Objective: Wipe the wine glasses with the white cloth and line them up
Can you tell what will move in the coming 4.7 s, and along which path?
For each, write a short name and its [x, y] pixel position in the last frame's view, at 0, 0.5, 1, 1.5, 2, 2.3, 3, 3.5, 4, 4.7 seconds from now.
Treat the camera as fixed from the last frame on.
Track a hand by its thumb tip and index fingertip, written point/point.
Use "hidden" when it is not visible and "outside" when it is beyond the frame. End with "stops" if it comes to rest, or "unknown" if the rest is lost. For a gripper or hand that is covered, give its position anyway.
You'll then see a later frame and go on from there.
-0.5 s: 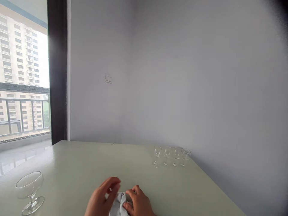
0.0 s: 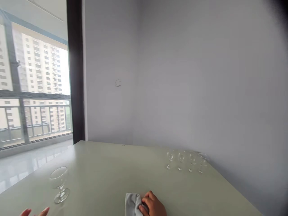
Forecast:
white cloth: [133, 205] [134, 205] [133, 205] [133, 206] [150, 194] [162, 183] [156, 188] [152, 191] [152, 183] [150, 185]
clear wine glass: [60, 184] [58, 184] [91, 171] [123, 174] [133, 175] [139, 185] [145, 197] [147, 174] [143, 175] [144, 188]
right hand: [141, 207]/[140, 205] [141, 202]/[141, 206] [141, 203]/[141, 207] [141, 206]/[140, 209] [157, 182]/[158, 191] [171, 177]/[168, 181] unknown

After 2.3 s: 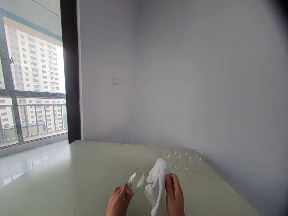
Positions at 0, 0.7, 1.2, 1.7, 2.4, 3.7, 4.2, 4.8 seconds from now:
white cloth: [157, 183] [151, 188] [147, 191] [147, 183] [145, 185] [150, 189] [161, 165] [155, 176]
clear wine glass: [133, 185] [139, 198] [141, 174] [137, 174] [136, 188] [141, 193] [141, 170] [145, 177]
left hand: [131, 191]/[132, 191] [128, 196]/[136, 190] [137, 176]/[139, 171] [136, 175]/[129, 184] [135, 192]/[132, 197] [139, 204]/[138, 210] [141, 172]/[145, 176] [142, 183]/[149, 192]

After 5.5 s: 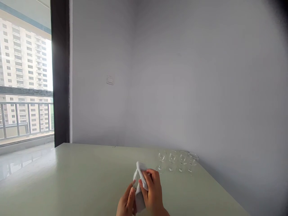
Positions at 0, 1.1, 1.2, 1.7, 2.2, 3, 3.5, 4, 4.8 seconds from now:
white cloth: [141, 186] [134, 201] [135, 206] [136, 194] [120, 202] [130, 201] [136, 201] [132, 200] [137, 202]
clear wine glass: [136, 184] [133, 181] [130, 184] [113, 176] [118, 177] [118, 178] [125, 189] [121, 184] [141, 169]
left hand: [133, 186]/[136, 182] [134, 186]/[134, 180] [134, 190]/[135, 182] [119, 171]/[115, 170] [125, 176]/[122, 175] [125, 177]/[124, 179] [132, 188]/[127, 185] [128, 184]/[122, 179] [132, 186]/[126, 179]
right hand: [144, 181]/[141, 173] [129, 195]/[125, 188] [128, 197]/[125, 194] [138, 190]/[135, 192] [124, 205]/[118, 202] unknown

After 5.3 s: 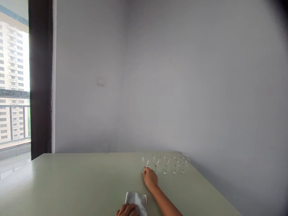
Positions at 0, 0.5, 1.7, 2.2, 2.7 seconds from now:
white cloth: hidden hidden outside [175, 203] [122, 186]
right hand: [143, 171]/[144, 173] [146, 174]/[146, 172] outside/[225, 215] unknown

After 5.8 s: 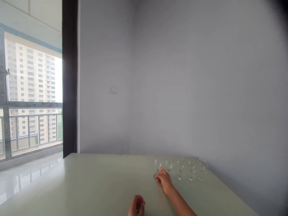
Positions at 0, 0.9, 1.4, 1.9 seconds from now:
clear wine glass: [158, 169] [130, 185] [82, 173] [80, 169]
left hand: [142, 199]/[143, 199] [132, 190]/[133, 191] [86, 172]/[85, 174] [77, 176]/[70, 174]
right hand: [156, 172]/[157, 170] [143, 205]/[139, 194] [180, 200]/[177, 199] [165, 175]/[166, 175]

